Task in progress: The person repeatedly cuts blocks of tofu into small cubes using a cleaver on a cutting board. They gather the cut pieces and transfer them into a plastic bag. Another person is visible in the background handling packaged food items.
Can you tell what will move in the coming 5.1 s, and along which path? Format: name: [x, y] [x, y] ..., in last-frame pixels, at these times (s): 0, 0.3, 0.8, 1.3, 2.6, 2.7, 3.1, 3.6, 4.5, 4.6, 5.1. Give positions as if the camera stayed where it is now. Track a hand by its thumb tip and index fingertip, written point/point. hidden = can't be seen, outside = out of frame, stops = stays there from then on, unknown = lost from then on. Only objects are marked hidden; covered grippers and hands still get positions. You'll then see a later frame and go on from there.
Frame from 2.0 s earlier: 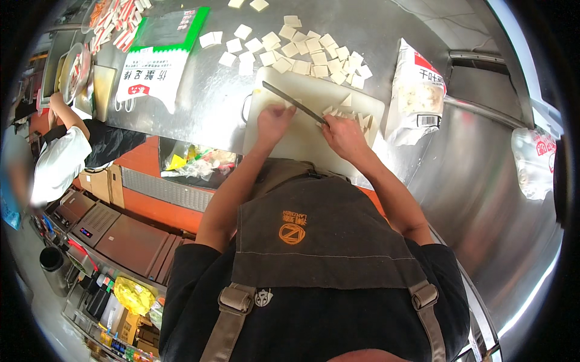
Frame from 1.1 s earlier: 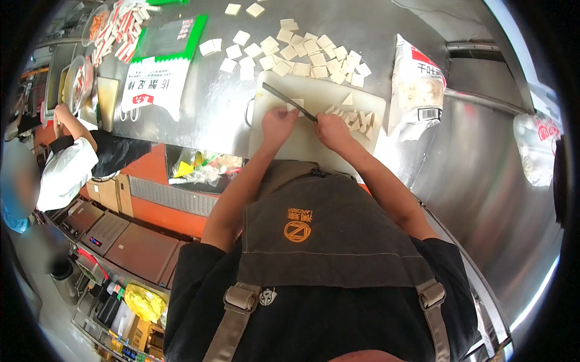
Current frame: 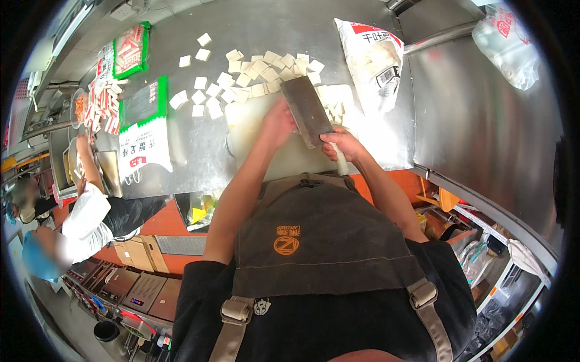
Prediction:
steel cleaver: [309, 114] [309, 111] [343, 161] [303, 157] [299, 152] stops
stack of tofu triangles: [292, 118] [288, 125] [319, 97] [302, 108] hidden hidden hidden hidden hidden hidden hidden
stack of square tofu slices: hidden hidden hidden [264, 70] [230, 75] [237, 76] [247, 79] [253, 78] [279, 94] [281, 92] [250, 99]
left hand: [284, 99]/[296, 99] [286, 108]/[293, 108] [322, 99]/[325, 92] [273, 75]/[267, 67] [217, 73]/[226, 65] [224, 73]/[234, 67] [244, 86]/[249, 79] [251, 82]/[255, 74] [271, 99]/[275, 103] [271, 97]/[275, 101] [248, 96]/[250, 95]
right hand: [322, 136]/[328, 141] [320, 137]/[326, 140] [370, 180]/[365, 173] [335, 166]/[321, 155] [248, 64]/[237, 54] [242, 70]/[231, 59] [252, 85]/[245, 71] [260, 82]/[253, 69] [281, 98]/[279, 94] [284, 96]/[282, 93] [287, 59]/[290, 55]

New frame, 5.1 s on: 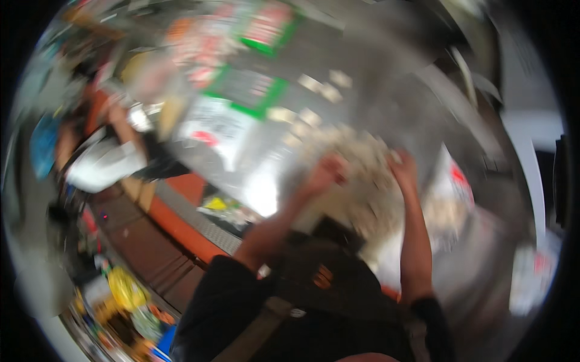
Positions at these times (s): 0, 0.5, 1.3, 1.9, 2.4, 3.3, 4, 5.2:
stack of square tofu slices: [339, 170] [344, 181] [349, 193] [346, 188] [344, 186] [328, 184] [331, 200] [327, 193]
square tofu slice: hidden [387, 191] [383, 186] [368, 187] hidden hidden hidden hidden
square tofu slice: hidden [378, 172] [378, 172] [378, 172] [378, 172] [363, 158] hidden hidden
left hand: [339, 166]/[341, 167] [346, 173]/[350, 172] [355, 186]/[357, 183] [352, 183]/[356, 178] [349, 179]/[355, 175] [337, 185]/[338, 178] [337, 204]/[341, 189] [317, 195]/[318, 192]
right hand: [388, 156]/[391, 152] [394, 184]/[402, 179] [381, 190]/[389, 185] [371, 192]/[371, 183] [372, 176]/[375, 165] [360, 161]/[368, 160] [335, 217]/[337, 200] [329, 201]/[334, 188]

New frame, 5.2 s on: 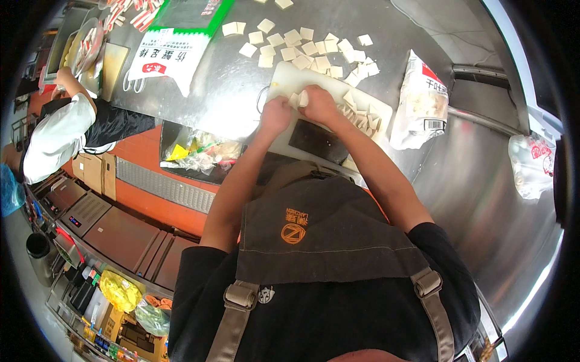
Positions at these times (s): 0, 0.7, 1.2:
left hand: [287, 103]/[288, 102] [297, 119]/[302, 94] [294, 111]/[299, 98]

